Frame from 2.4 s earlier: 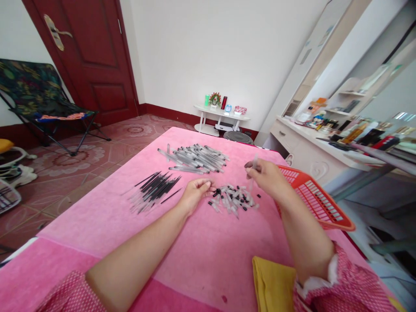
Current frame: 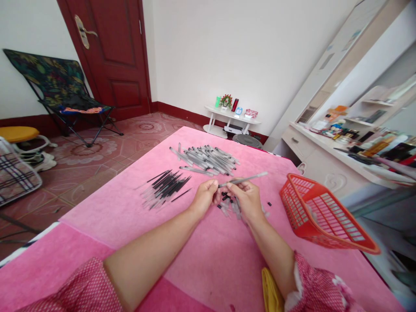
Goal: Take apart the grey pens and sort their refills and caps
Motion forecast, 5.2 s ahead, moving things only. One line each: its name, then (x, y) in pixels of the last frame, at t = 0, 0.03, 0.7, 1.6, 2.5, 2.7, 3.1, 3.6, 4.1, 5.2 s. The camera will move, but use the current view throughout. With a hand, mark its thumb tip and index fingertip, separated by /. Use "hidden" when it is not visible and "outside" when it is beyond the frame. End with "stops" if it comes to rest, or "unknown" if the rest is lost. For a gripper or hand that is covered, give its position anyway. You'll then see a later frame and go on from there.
grey pen barrel: (242, 180) (242, 180) (245, 183) (245, 183) (251, 182) (251, 182) (257, 181) (269, 182) (264, 182) (224, 198)
black pen refill: hidden hidden hidden hidden hidden hidden (225, 187) (212, 176) (170, 176) hidden
left hand: (220, 180)/(218, 192) (219, 180)/(219, 192) (218, 178)/(218, 198) (221, 180)/(221, 197) (219, 180)/(221, 197) (222, 181)/(221, 193) (219, 181)/(219, 186) (207, 170)/(206, 178) (178, 183)/(168, 181) (219, 169)/(226, 166)
right hand: (229, 184)/(230, 183) (229, 184)/(230, 183) (229, 187)/(228, 185) (230, 188)/(230, 185) (234, 186)/(234, 184) (237, 185)/(237, 182) (241, 184)/(241, 182) (251, 182)/(251, 181) (246, 183)/(245, 182) (223, 205)/(216, 210)

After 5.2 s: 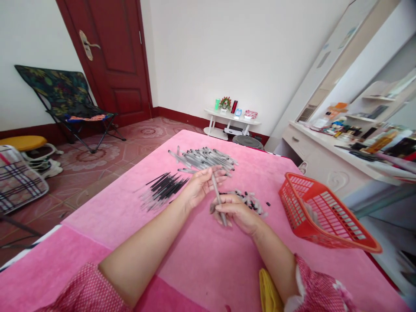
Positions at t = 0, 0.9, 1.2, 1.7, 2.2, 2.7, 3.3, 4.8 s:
grey pen barrel: (218, 198) (221, 190) (234, 186) (241, 181) (322, 193) hidden hidden hidden
grey pen barrel: hidden hidden hidden hidden hidden hidden (196, 169) (235, 192)
left hand: (214, 169)/(221, 167) (212, 170)/(212, 170) (217, 174)/(214, 176) (225, 192)/(229, 190) (224, 192)/(227, 193) (221, 191)/(225, 194) (220, 193)/(225, 195) (222, 184)/(222, 173)
right hand: (217, 205)/(211, 210) (220, 197)/(226, 206) (230, 185)/(233, 195) (235, 179)/(235, 187) (314, 179)/(319, 186) (226, 174)/(222, 175) (200, 172)/(200, 170) (234, 198)/(231, 199)

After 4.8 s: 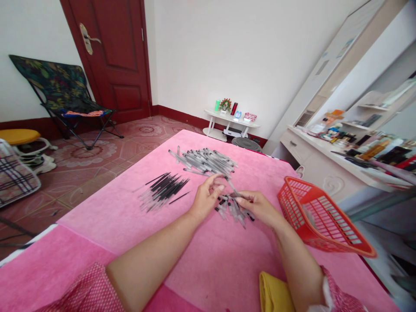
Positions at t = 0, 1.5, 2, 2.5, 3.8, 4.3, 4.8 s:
grey pen barrel: (237, 194) (232, 194) (233, 194) (233, 194) (242, 186) (248, 186) (250, 187)
black pen refill: hidden hidden hidden hidden (183, 165) (176, 184) hidden
left hand: (224, 187)/(224, 175) (221, 187)/(219, 195) (218, 185)/(216, 200) (220, 187)/(215, 196) (180, 166)/(179, 165) (184, 190)/(183, 188) (235, 198)/(232, 193)
right hand: (236, 200)/(232, 201) (239, 198)/(234, 195) (239, 198)/(234, 195) (239, 196)/(233, 194) (249, 191)/(246, 187) (247, 185)/(248, 180) (252, 187)/(257, 184)

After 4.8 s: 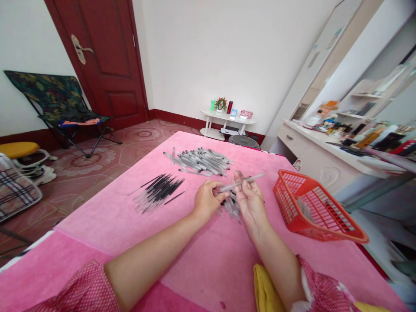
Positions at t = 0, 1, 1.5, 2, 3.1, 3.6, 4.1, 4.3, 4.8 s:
grey pen barrel: (241, 182) (240, 183) (240, 182) (238, 184) (258, 174) (309, 185) hidden hidden hidden
left hand: (228, 194)/(226, 189) (223, 186)/(221, 200) (224, 188)/(222, 199) (223, 184)/(222, 198) (224, 192)/(226, 182) (221, 191)/(225, 185) (212, 187)/(219, 184) stops
right hand: (243, 182)/(247, 179) (239, 181)/(238, 181) (237, 180)/(236, 182) (237, 182)/(237, 181) (259, 167)/(252, 173) (307, 183)/(302, 181) (264, 179)/(255, 178) (233, 176)/(227, 174) (232, 176)/(228, 172)

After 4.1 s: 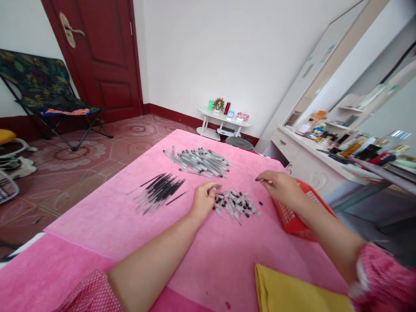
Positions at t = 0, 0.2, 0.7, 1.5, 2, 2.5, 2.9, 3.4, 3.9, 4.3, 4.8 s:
grey pen barrel: hidden hidden (226, 174) (241, 186) (245, 185) (248, 184) (253, 184) (249, 184) (252, 186) (248, 185) (255, 185)
translucent pen cap: hidden hidden hidden hidden hidden hidden hidden hidden (233, 198) (227, 189) (236, 194)
left hand: (215, 189)/(222, 186) (213, 190)/(221, 187) (213, 190)/(221, 188) (222, 192)/(222, 185) (225, 187)/(224, 201) (229, 188)/(227, 191) (229, 186)/(225, 199) (231, 194)/(230, 199) (234, 199)/(228, 206) (232, 192)/(224, 202) (237, 189)/(232, 202)
right hand: (266, 183)/(256, 181) (235, 178)/(228, 176) (234, 178)/(229, 174) (240, 182)/(237, 185) (240, 184)/(239, 187) (242, 182)/(242, 186) (246, 185)/(244, 187) (246, 181)/(244, 187) (248, 187)/(246, 189) (248, 181)/(245, 187) (251, 182)/(249, 186)

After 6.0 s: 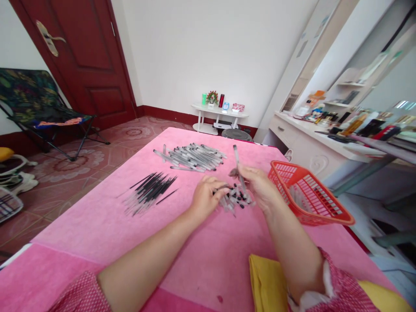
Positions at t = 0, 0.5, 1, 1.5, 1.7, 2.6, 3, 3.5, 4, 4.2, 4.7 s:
grey pen barrel: (239, 171) (224, 185) (222, 187) (223, 187) (223, 186) (223, 186) (238, 181) (232, 178) (224, 186) (224, 186) (239, 179)
black pen refill: hidden hidden hidden hidden hidden hidden hidden hidden hidden (213, 186) (172, 174)
left hand: (231, 189)/(231, 187) (211, 176)/(214, 166) (211, 182)/(212, 183) (205, 177)/(203, 192) (211, 184)/(209, 188) (212, 186)/(210, 189) (197, 174)/(193, 189) (206, 180)/(202, 195) (211, 184)/(213, 186) (213, 188)/(214, 189) (160, 181)/(160, 183)
right hand: (236, 165)/(234, 175) (223, 184)/(221, 189) (224, 192)/(221, 196) (226, 191)/(223, 186) (226, 191)/(223, 187) (226, 190)/(224, 186) (236, 181)/(235, 180) (232, 182)/(233, 180) (229, 189)/(228, 186) (231, 190)/(228, 187) (242, 183)/(242, 180)

